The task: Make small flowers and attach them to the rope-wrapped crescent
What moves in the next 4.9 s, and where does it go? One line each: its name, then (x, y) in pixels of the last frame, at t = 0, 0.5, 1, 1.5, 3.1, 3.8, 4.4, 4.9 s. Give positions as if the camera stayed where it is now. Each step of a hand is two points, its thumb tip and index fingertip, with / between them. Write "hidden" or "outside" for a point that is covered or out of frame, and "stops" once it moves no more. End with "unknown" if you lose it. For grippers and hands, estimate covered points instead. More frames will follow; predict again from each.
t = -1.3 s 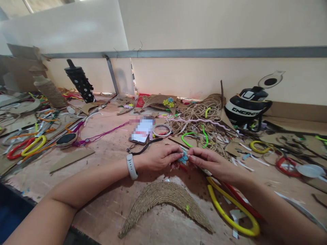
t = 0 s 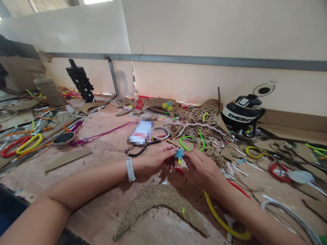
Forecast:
blue pipe-cleaner flower: (179, 154) (183, 162) (183, 161) (181, 156) (180, 153) (181, 158) (182, 159) (183, 162)
left hand: (181, 150)/(177, 158) (183, 158)/(182, 164) (183, 158)/(181, 164) (184, 155)/(177, 159) (185, 156)/(181, 157) (181, 158)/(182, 163) (181, 162)/(182, 165) (189, 163)/(183, 166)
right hand: (185, 159)/(179, 158) (188, 160)/(191, 173) (188, 160)/(186, 165) (185, 161)/(182, 163) (196, 153)/(192, 154) (185, 156)/(185, 162) (186, 154)/(189, 165) (184, 157)/(186, 167)

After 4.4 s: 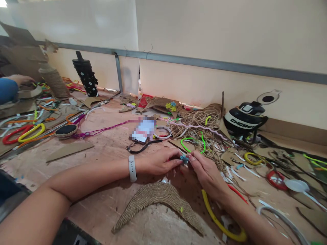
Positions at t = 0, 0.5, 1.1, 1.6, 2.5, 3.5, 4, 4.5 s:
left hand: (182, 163)/(183, 165) (191, 163)/(184, 166) (184, 151)/(181, 162) (182, 154)/(177, 163) (183, 154)/(175, 168) (181, 152)/(175, 163) (185, 155)/(176, 168) (184, 155)/(175, 168)
right hand: (188, 155)/(190, 166) (186, 157)/(187, 167) (185, 157)/(185, 166) (182, 162)/(182, 171) (185, 163)/(184, 172) (183, 161)/(180, 167) (184, 164)/(185, 172) (185, 162)/(184, 170)

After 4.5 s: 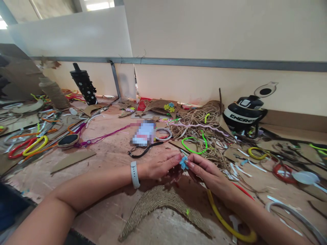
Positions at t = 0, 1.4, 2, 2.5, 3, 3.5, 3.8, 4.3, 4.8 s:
blue pipe-cleaner flower: (184, 163) (187, 163) (188, 167) (185, 161) (185, 167) (186, 161) (184, 155) (182, 157) (182, 159)
left hand: (184, 156)/(178, 169) (188, 158)/(181, 169) (190, 160)/(183, 173) (191, 165)/(184, 173) (193, 172)/(185, 177) unknown
right hand: (186, 162)/(186, 171) (188, 166)/(184, 169) (191, 162)/(188, 171) (191, 162)/(189, 172) (188, 163)/(190, 174) (195, 153)/(189, 161) (191, 156)/(186, 158) (188, 163)/(182, 158) (186, 163)/(183, 162)

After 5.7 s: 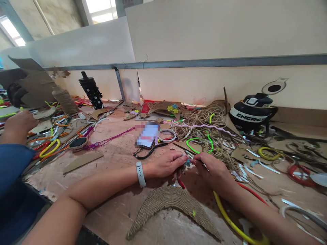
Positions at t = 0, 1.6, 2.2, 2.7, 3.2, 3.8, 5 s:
blue pipe-cleaner flower: (188, 163) (184, 149) (179, 143) (176, 135) (181, 140) (184, 142) (189, 153)
large scissors with red and yellow handles: (217, 187) (220, 185) (244, 187) (213, 163) (208, 163) (208, 166) (221, 165)
left hand: (188, 158)/(180, 168) (185, 149)/(183, 154) (180, 142)/(177, 146) (176, 135)/(177, 141) (180, 141)/(179, 145) (182, 147)/(183, 150) (189, 152)/(189, 156)
right hand: (193, 161)/(192, 163) (242, 210)/(238, 199) (248, 193)/(250, 197) (210, 173)/(217, 165) (208, 172)/(216, 166) (207, 178)/(212, 172) (222, 168)/(233, 174)

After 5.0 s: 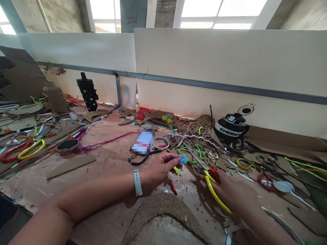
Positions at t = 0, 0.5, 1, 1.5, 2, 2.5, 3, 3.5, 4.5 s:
blue pipe-cleaner flower: (183, 159) (195, 186) (193, 187) (197, 195) (182, 184) (172, 176) stops
short red pipe-cleaner piece: (173, 188) (173, 188) (173, 188) (173, 188) (173, 188) (174, 191) (191, 179) (187, 177) (186, 177)
left hand: (184, 158)/(182, 163) (197, 182)/(191, 188) (202, 189)/(187, 195) (201, 192)/(191, 203) (173, 173)/(171, 172) (167, 176)/(170, 169) (166, 172)/(168, 170) (169, 187)/(179, 174) (170, 173)/(177, 164)
right hand: (208, 175)/(217, 181) (199, 182)/(203, 196) (196, 188)/(198, 202) (202, 196)/(196, 211) (194, 183)/(196, 193) (183, 189)/(182, 191) (195, 180)/(195, 186) (190, 185)/(191, 187) (192, 183)/(191, 183)

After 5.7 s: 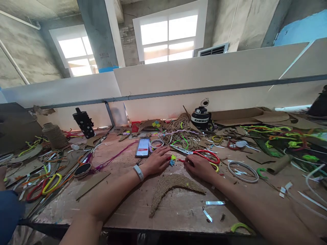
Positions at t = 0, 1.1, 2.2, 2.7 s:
left hand: (170, 162)/(172, 157) (169, 163)/(174, 157) (169, 164)/(173, 160) (173, 154)/(177, 152)
right hand: (186, 161)/(186, 163) (190, 166)/(190, 170) (191, 162)/(188, 161) (195, 138)/(191, 138)

